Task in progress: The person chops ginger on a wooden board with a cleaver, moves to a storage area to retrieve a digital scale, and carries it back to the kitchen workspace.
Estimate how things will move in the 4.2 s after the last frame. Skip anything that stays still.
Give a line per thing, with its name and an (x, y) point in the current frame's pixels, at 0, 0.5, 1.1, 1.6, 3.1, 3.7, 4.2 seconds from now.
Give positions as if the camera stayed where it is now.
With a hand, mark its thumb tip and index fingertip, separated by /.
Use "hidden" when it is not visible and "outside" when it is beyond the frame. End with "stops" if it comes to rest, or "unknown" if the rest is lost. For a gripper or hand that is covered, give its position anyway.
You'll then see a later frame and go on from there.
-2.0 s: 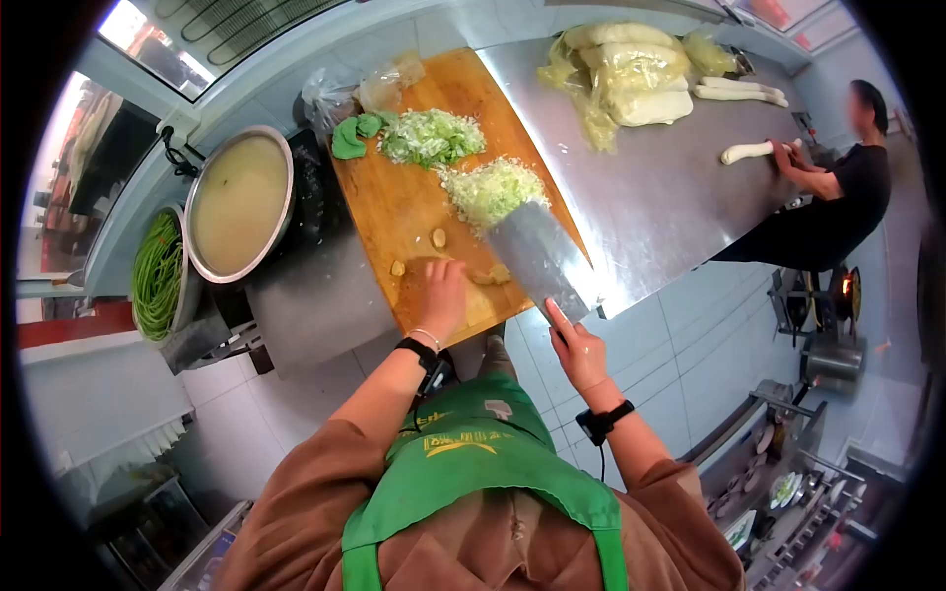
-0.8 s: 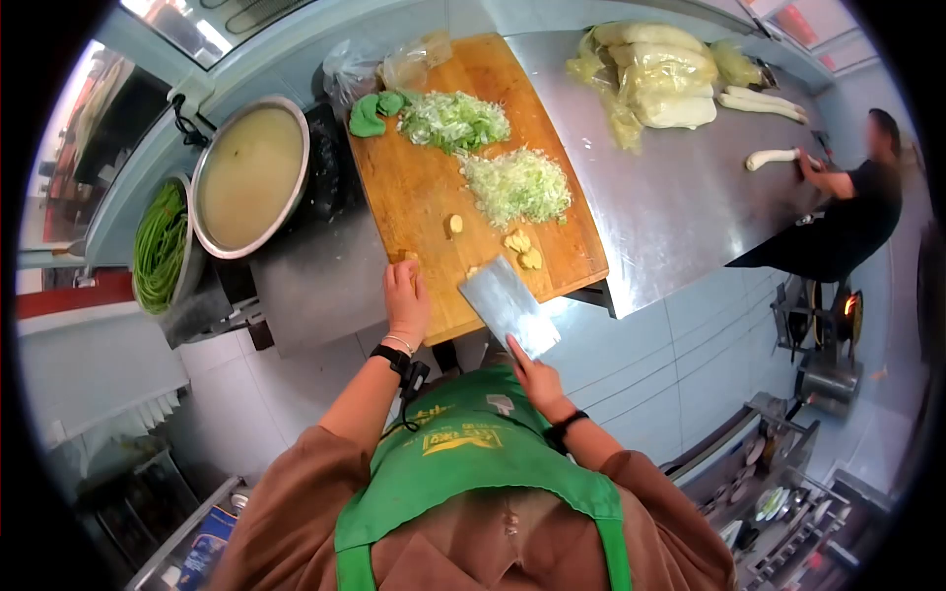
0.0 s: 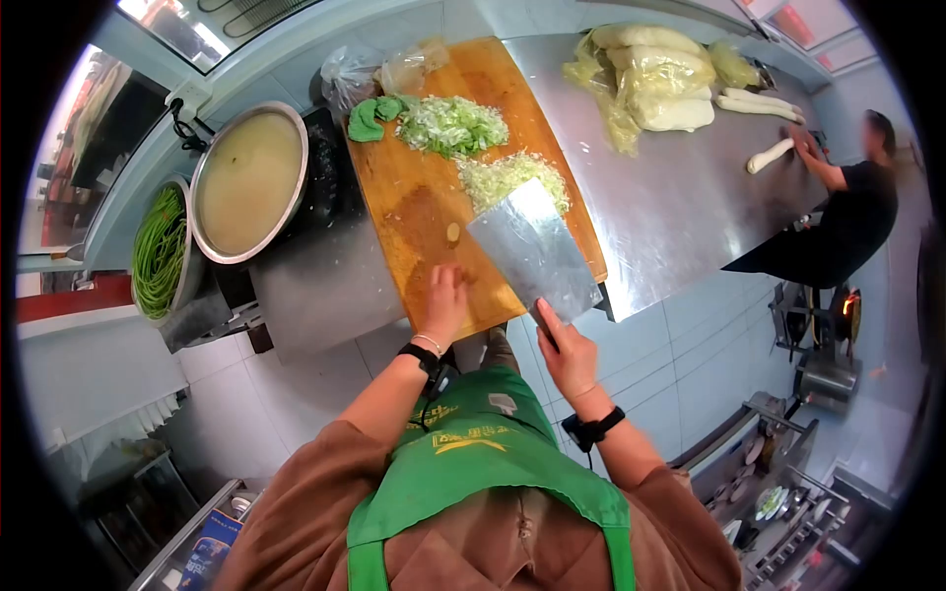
steel cleaver: (534, 254) (503, 324) (501, 285) (548, 295) (506, 273) (513, 287) (508, 247)
small ginger slice: (452, 232) (451, 229) (465, 258) (477, 281) hidden hidden hidden
left hand: (460, 278)/(458, 264) (451, 233)/(452, 216) (402, 270)/(401, 261) (476, 294)/(469, 268) (469, 271)/(472, 267) (473, 283)/(474, 280) (464, 249)/(467, 244)
right hand: (542, 329)/(540, 300) (523, 384)/(514, 354) (507, 348)/(510, 328) (569, 354)/(570, 330) (549, 273)/(549, 266) (554, 290)/(552, 282) (543, 239)/(540, 233)

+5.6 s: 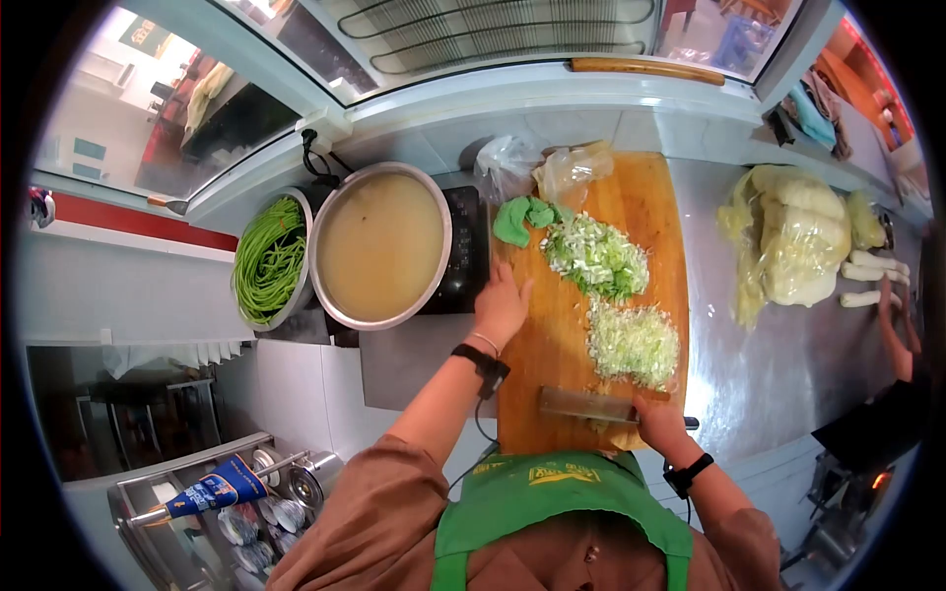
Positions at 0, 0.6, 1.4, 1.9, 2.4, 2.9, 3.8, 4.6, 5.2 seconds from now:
steel cleaver: (591, 406) (591, 405) (601, 411) (608, 403) (600, 424) (590, 417) (587, 436) (592, 425) (597, 407)
left hand: (527, 278)/(503, 265) (505, 309)/(482, 296) (567, 404)/(570, 398) (567, 395)/(567, 393) (559, 414)/(562, 414) (557, 402)/(560, 400) (552, 427)/(556, 423) (556, 412)/(558, 412) (563, 399)/(564, 395)
right hand: (640, 413)/(638, 407) (640, 412)/(638, 406) (641, 420)/(638, 412) (643, 407)/(640, 403) (632, 423)/(630, 419) (630, 415)/(630, 414) (624, 440)/(626, 439) (628, 430)/(626, 425) (637, 410)/(633, 405)

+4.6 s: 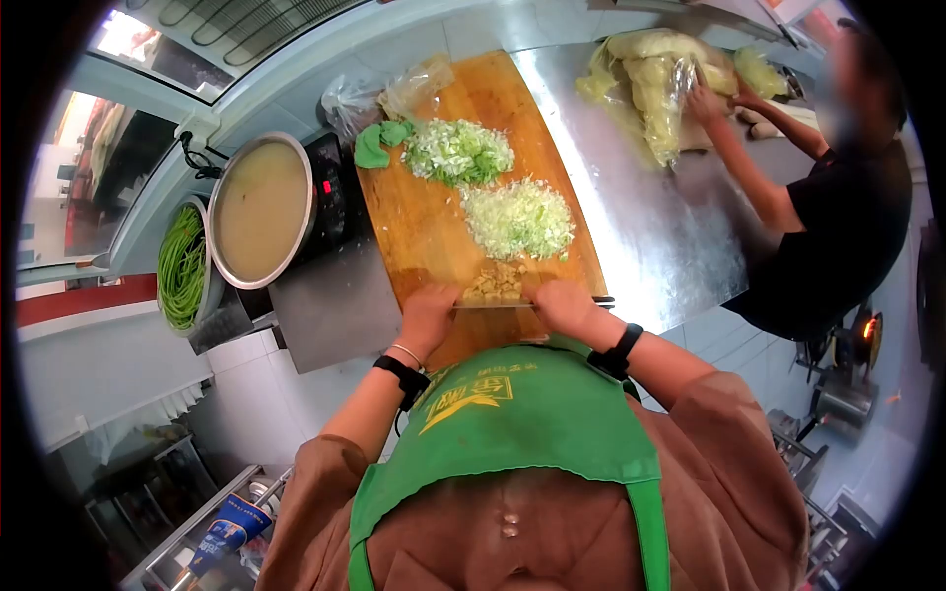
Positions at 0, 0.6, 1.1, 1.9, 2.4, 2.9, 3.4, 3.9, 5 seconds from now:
steel cleaver: (495, 304) (491, 283) (494, 280) (498, 303) (501, 317) (499, 322) (497, 307) (493, 292) (494, 301)
left hand: (453, 302)/(453, 299) (455, 287)/(453, 280) (449, 283)/(450, 277) (454, 301)/(456, 297) (456, 319)/(456, 314) (459, 327)/(463, 321) (456, 305)/(460, 302) (452, 298)/(452, 293) (450, 303)/(450, 298)
right hand: (537, 300)/(534, 296) (535, 274)/(530, 271) (532, 277)/(530, 271) (533, 295)/(534, 289) (539, 310)/(539, 308) (538, 317)/(539, 311) (539, 293)/(536, 286) (536, 288)/(533, 283) (533, 295)/(530, 289)

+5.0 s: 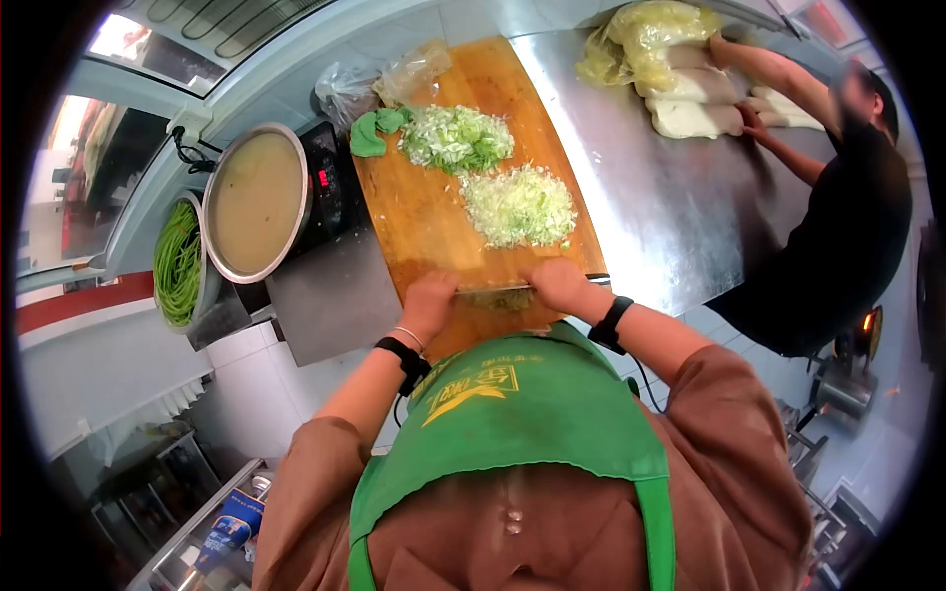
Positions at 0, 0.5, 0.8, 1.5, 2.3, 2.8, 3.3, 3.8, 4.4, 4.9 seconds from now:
steel cleaver: (495, 290) (497, 301) (467, 311) (517, 293) (515, 267) (514, 277) (512, 282) (514, 289) (514, 298) (515, 279)
left hand: (450, 293)/(451, 288) (455, 299)/(458, 295) (414, 310)/(416, 283) (485, 306)/(488, 298) (465, 269)/(468, 267) (473, 276)/(475, 273) (474, 281)/(475, 277) (474, 283)/(475, 281) (470, 298)/(474, 296) (473, 276)/(474, 274)
right hand: (535, 284)/(532, 278) (535, 293)/(535, 289) (512, 321)/(509, 312) (561, 280)/(550, 275) (553, 253)/(544, 248) (559, 264)/(555, 258) (558, 272)/(555, 269) (558, 282)/(558, 279) (555, 294)/(553, 289) (562, 272)/(559, 269)

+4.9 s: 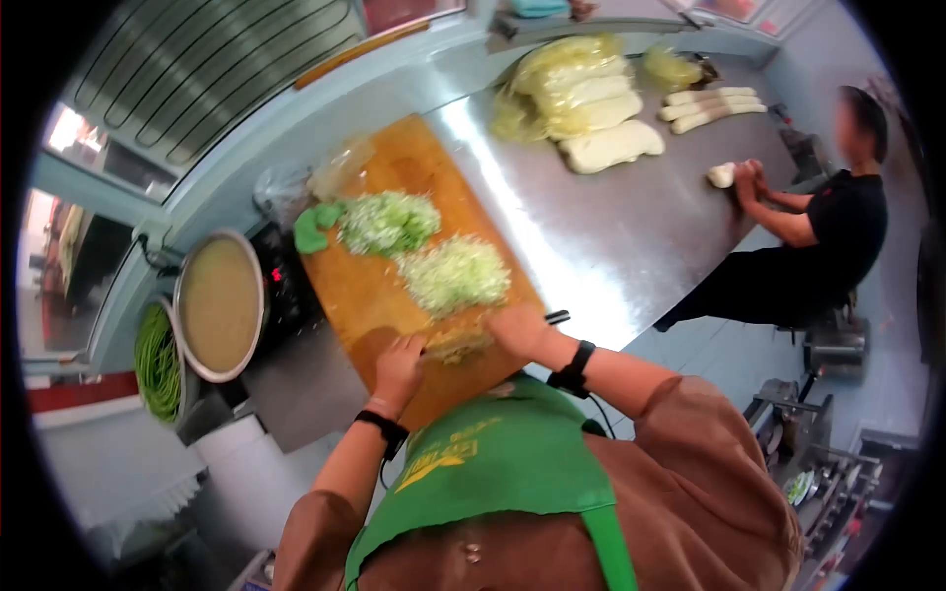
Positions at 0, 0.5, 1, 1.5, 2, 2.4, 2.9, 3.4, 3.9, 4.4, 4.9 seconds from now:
steel cleaver: (460, 344) (459, 332) (461, 347) (465, 359) (469, 371) (465, 353) (465, 341) (464, 349) (436, 344) (478, 340) (475, 334)
left hand: (420, 349)/(420, 347) (416, 339)/(418, 335) (421, 354)/(420, 351) (426, 364)/(425, 362) (427, 375)/(430, 374) (424, 356)/(423, 355) (422, 342)/(424, 341) (422, 351)/(425, 350) (404, 363)/(406, 357) (442, 358)/(444, 351) (433, 339)/(435, 335)
right hand: (503, 329)/(500, 327) (495, 314)/(484, 305) (502, 339)/(498, 332) (502, 344)/(500, 341) (507, 358)/(501, 352) (504, 344)/(501, 339) (504, 327)/(502, 320) (502, 339)/(501, 331) (473, 326)/(470, 321) (515, 318)/(511, 315) (511, 313)/(507, 311)

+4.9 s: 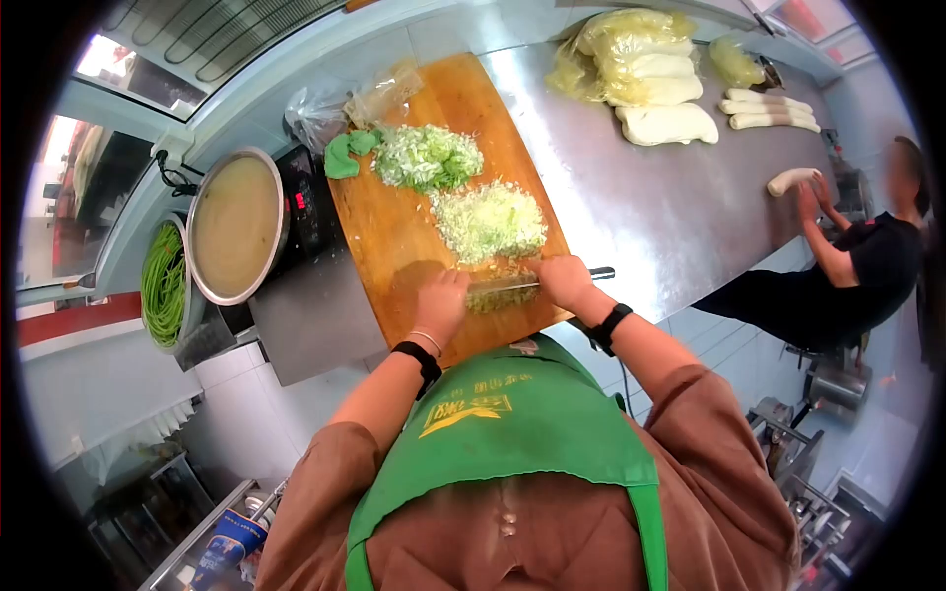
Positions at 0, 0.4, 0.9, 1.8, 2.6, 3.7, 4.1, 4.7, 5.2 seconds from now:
steel cleaver: (503, 287) (500, 271) (502, 266) (495, 302) (500, 291) (499, 273) (496, 284) (501, 277) (495, 284)
left hand: (458, 285)/(461, 281) (455, 275)/(459, 269) (452, 270)/(457, 266) (452, 303)/(452, 301) (459, 283)/(459, 278) (456, 267)/(458, 264) (458, 277)/(459, 275) stops
right hand: (543, 271)/(540, 268) (543, 268)/(541, 258) (543, 264)/(541, 258) (533, 304)/(536, 296) (540, 283)/(541, 279) (543, 270)/(538, 264) (541, 278)/(538, 272) (541, 273)/(540, 266) (539, 283)/(535, 276)

